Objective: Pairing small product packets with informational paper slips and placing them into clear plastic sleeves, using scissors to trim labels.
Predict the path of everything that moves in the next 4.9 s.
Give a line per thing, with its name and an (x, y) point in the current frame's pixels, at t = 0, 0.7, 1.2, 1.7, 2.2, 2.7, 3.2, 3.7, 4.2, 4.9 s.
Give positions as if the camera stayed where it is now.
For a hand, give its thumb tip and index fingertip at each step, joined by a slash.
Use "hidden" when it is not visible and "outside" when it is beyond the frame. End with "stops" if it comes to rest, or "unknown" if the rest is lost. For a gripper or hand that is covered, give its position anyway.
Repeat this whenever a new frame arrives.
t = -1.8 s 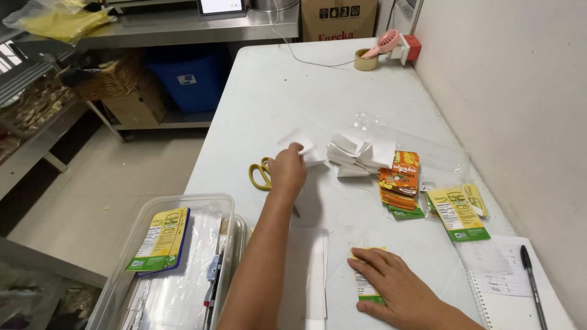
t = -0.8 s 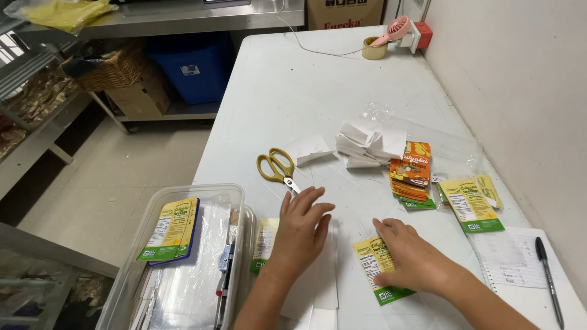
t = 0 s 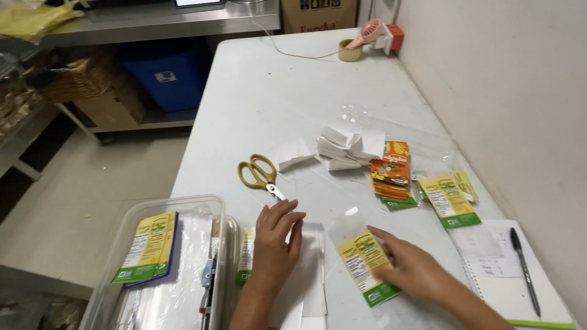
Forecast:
clear sleeve with yellow-green label: (369, 269) (447, 197) (451, 202) stops
empty clear plastic sleeve: hidden hidden hidden hidden hidden (285, 280) (285, 278) (285, 284) (292, 267) (383, 263)
left hand: (298, 224)/(303, 217) (301, 225)/(306, 218) (300, 223)/(305, 218) (300, 214)/(306, 209) (297, 237)/(302, 230) (301, 325)/(272, 285) (301, 319)/(274, 288) (273, 307)/(262, 277) (274, 283)/(272, 270) (287, 256)/(284, 231)
right hand: (375, 273)/(370, 225) (427, 218)/(462, 180) (418, 209)/(438, 177) (284, 325)/(270, 277) (286, 319)/(281, 283) (296, 305)/(292, 253) (296, 305)/(292, 254) (295, 301)/(298, 238) (308, 260)/(305, 222) (400, 273)/(391, 236)

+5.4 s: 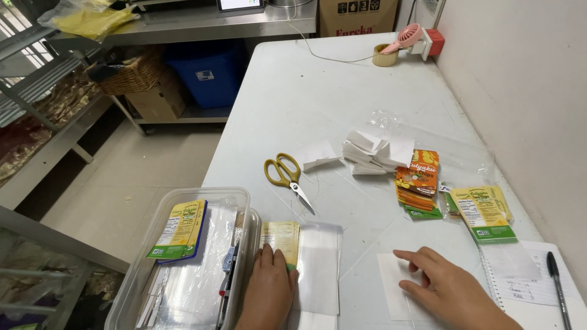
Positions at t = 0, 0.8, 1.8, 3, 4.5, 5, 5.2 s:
yellow-green product label: (281, 242) (276, 248) (268, 254) (353, 244) (408, 221) (450, 209) (468, 201)
left hand: (293, 272)/(278, 251) (275, 284)/(281, 259) (272, 279)/(283, 260) (334, 260)/(333, 245) (361, 216)/(361, 216) (287, 175)/(289, 170) (281, 175)/(287, 169)
right hand: (404, 283)/(394, 255) (382, 289)/(369, 266) (373, 295)/(358, 273) (366, 226)/(351, 222) (373, 213)/(367, 203) (400, 209)/(396, 198) (402, 207)/(394, 198)

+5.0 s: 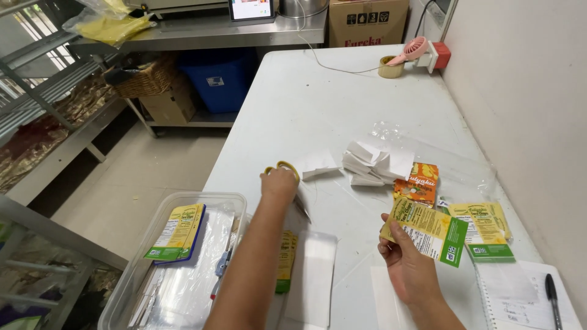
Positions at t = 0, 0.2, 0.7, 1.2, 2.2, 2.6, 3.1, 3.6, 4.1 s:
yellow-handled scissors: (291, 186) (294, 186) (290, 190) (317, 149) (342, 266) (338, 268) (335, 265) (339, 266) (341, 272)
yellow-green product label: (425, 231) (427, 229) (422, 230) (414, 231) (409, 233) (407, 233) (406, 232) (406, 232) (409, 225)
left hand: (287, 184)/(289, 179) (281, 184)/(288, 177) (287, 196)/(283, 182) (300, 177)/(295, 157) (357, 284)/(358, 264) (358, 285)/(357, 258) (355, 282)/(352, 254) (359, 286)/(354, 257) (354, 287)/(349, 254)
right hand: (393, 224)/(391, 212) (395, 222)/(389, 213) (390, 223)/(395, 208) (383, 225)/(382, 215) (378, 229)/(377, 218) (377, 229)/(373, 220) (375, 229)/(374, 220) (375, 230)/(371, 221) (376, 224)/(374, 217)

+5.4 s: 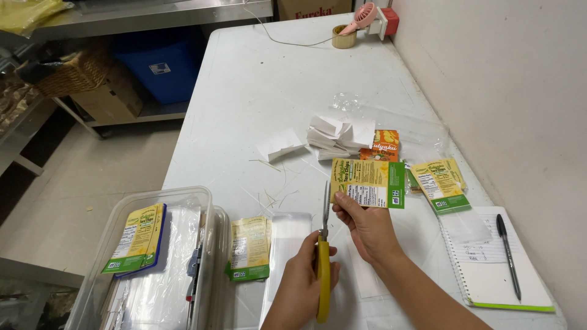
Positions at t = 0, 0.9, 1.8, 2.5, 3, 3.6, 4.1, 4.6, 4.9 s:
yellow-green product label: (368, 183) (374, 189) (374, 190) (373, 190) (365, 195) (362, 196) stops
left hand: (340, 263)/(327, 235) (330, 270)/(324, 228) (325, 272)/(322, 229) (327, 268)/(322, 230) (324, 263)/(319, 227) stops
right hand: (337, 196)/(346, 180) (343, 200)/(347, 182) (342, 201)/(350, 181) (339, 200)/(348, 179) (332, 208)/(336, 189) (329, 209)/(334, 188) stops

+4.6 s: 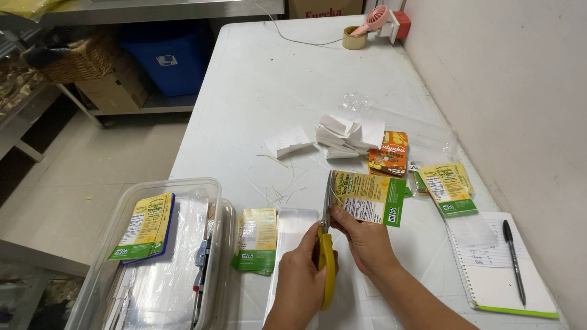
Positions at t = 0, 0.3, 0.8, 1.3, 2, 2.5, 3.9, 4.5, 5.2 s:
yellow-handled scissors: (326, 239) (326, 240) (324, 239) (323, 237) (308, 221) (260, 170) (252, 184) stops
yellow-green product label: (368, 198) (370, 198) (367, 202) (364, 203) (367, 201) (376, 196) (381, 265) (377, 267) (376, 263)
left hand: (334, 255)/(327, 226) (332, 257)/(326, 227) (330, 257)/(324, 226) (331, 253)/(324, 226) (324, 227)/(311, 213) (255, 181)/(250, 178) (344, 240)/(347, 241) (342, 245)/(346, 246) (344, 246)/(348, 251)
right hand: (335, 209)/(340, 188) (337, 209)/(343, 188) (331, 212)/(335, 197) (329, 215)/(334, 197) (336, 211)/(339, 201) (355, 204)/(355, 192) (353, 239)/(359, 239) (351, 242)/(351, 240) (352, 242)/(351, 242)

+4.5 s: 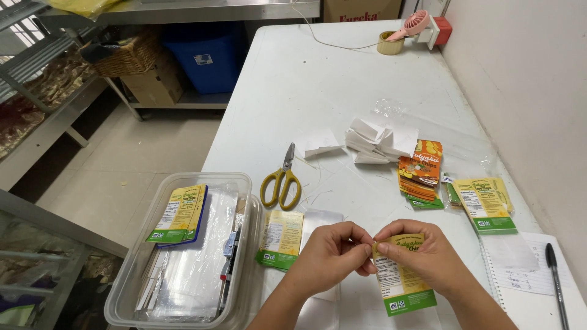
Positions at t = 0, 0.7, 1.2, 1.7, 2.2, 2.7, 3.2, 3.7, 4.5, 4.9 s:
yellow-green product label: (404, 274) (404, 270) (403, 270) (401, 269) (401, 270) (401, 268) (400, 269) (399, 271) (395, 266) (393, 265)
left hand: (369, 248)/(373, 249) (371, 249)/(375, 254) (372, 251)/(375, 256) (369, 249)/(369, 251) (368, 252)/(371, 250) (369, 246)/(367, 249) (369, 246)/(365, 250) (367, 250)/(367, 253) (361, 239)/(361, 246) (359, 238)/(358, 244)
right hand: (377, 247)/(377, 245) (379, 247)/(378, 246) (379, 248)/(377, 247) (380, 248)/(374, 244) (378, 248)/(374, 246) (379, 247)/(374, 244) (381, 248)/(376, 243) (378, 250)/(373, 244) (366, 240)/(365, 240) (365, 239)/(365, 232)

